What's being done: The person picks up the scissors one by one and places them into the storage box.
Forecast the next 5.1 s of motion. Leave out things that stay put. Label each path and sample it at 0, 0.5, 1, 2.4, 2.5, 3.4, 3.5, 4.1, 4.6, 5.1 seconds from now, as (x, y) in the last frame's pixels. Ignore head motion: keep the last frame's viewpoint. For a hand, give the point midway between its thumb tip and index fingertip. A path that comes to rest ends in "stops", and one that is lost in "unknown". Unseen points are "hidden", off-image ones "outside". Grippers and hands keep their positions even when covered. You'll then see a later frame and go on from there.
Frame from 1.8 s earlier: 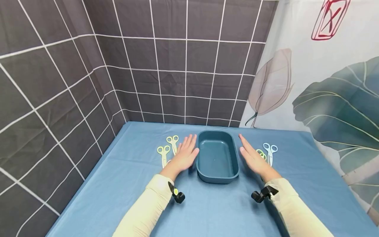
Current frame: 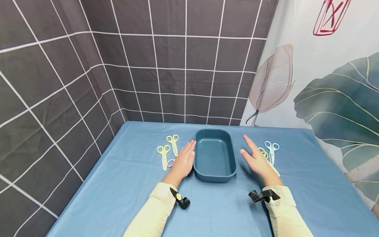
light green scissors: (268, 163) (268, 163) (268, 162) (264, 157) (263, 156) (248, 149) (246, 149) (231, 143) (213, 141) (206, 144)
right hand: (246, 143) (269, 151) (272, 163) (271, 160) (270, 158) (251, 153) (249, 153) (234, 145) (216, 144) (209, 147)

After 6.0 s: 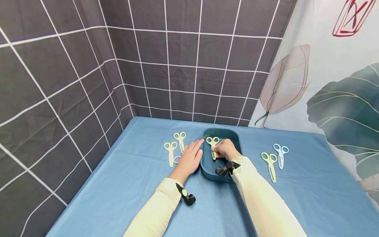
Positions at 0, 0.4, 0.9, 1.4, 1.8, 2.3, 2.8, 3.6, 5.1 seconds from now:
light green scissors: (271, 166) (271, 166) (271, 166) (271, 166) (271, 166) (271, 166) (271, 166) (271, 168) (264, 158)
right hand: (215, 151) (215, 151) (217, 151) (218, 147) (238, 138) (264, 145) (276, 158) (276, 167) (265, 158)

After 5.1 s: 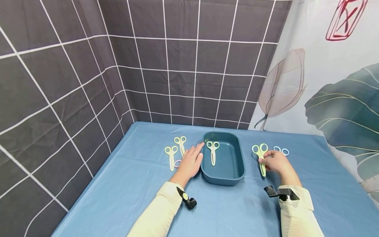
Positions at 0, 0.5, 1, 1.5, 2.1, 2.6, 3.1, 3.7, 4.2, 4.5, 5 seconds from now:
light green scissors: (261, 158) (255, 153) (236, 147) (228, 148) (225, 149) (225, 151) stops
right hand: (266, 160) (258, 154) (240, 148) (234, 150) (231, 150) (230, 152) (230, 153) (229, 153) (230, 150) (241, 140) (274, 146)

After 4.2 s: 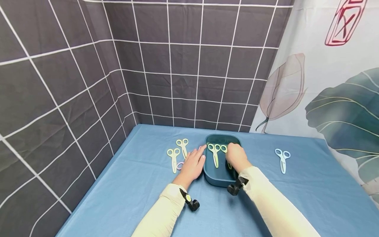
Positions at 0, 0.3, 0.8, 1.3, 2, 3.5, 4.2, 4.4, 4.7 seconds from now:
light blue scissors: (282, 159) (282, 159) (282, 161) (282, 162) (282, 162) (276, 150) (263, 141) (260, 139) (251, 137)
right hand: (232, 153) (243, 142) (276, 148) (282, 159) (286, 164) (282, 154) (267, 140) (264, 137) (256, 135)

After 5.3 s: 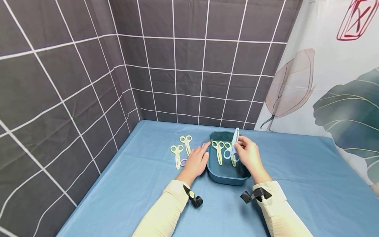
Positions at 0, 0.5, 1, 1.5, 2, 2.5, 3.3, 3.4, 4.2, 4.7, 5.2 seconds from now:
light blue scissors: (234, 145) (228, 156) (228, 164) (228, 166) (226, 164) stops
right hand: (239, 141) (233, 150) (232, 159) (230, 163) (229, 164) (228, 162) (228, 162) (228, 162) (230, 145) (244, 146) (247, 148)

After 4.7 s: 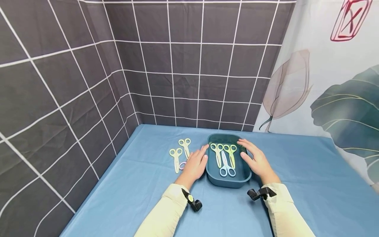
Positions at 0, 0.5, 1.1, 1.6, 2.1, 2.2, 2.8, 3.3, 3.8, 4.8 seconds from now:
pale yellow-green scissors: (176, 159) (176, 159) (176, 159) (176, 159) (178, 159) (179, 156) (179, 154) (177, 154) (179, 155) (194, 147)
left hand: (210, 150) (210, 151) (208, 149) (182, 149) (177, 154) (176, 154) (174, 153) (174, 158) (180, 153) (193, 145)

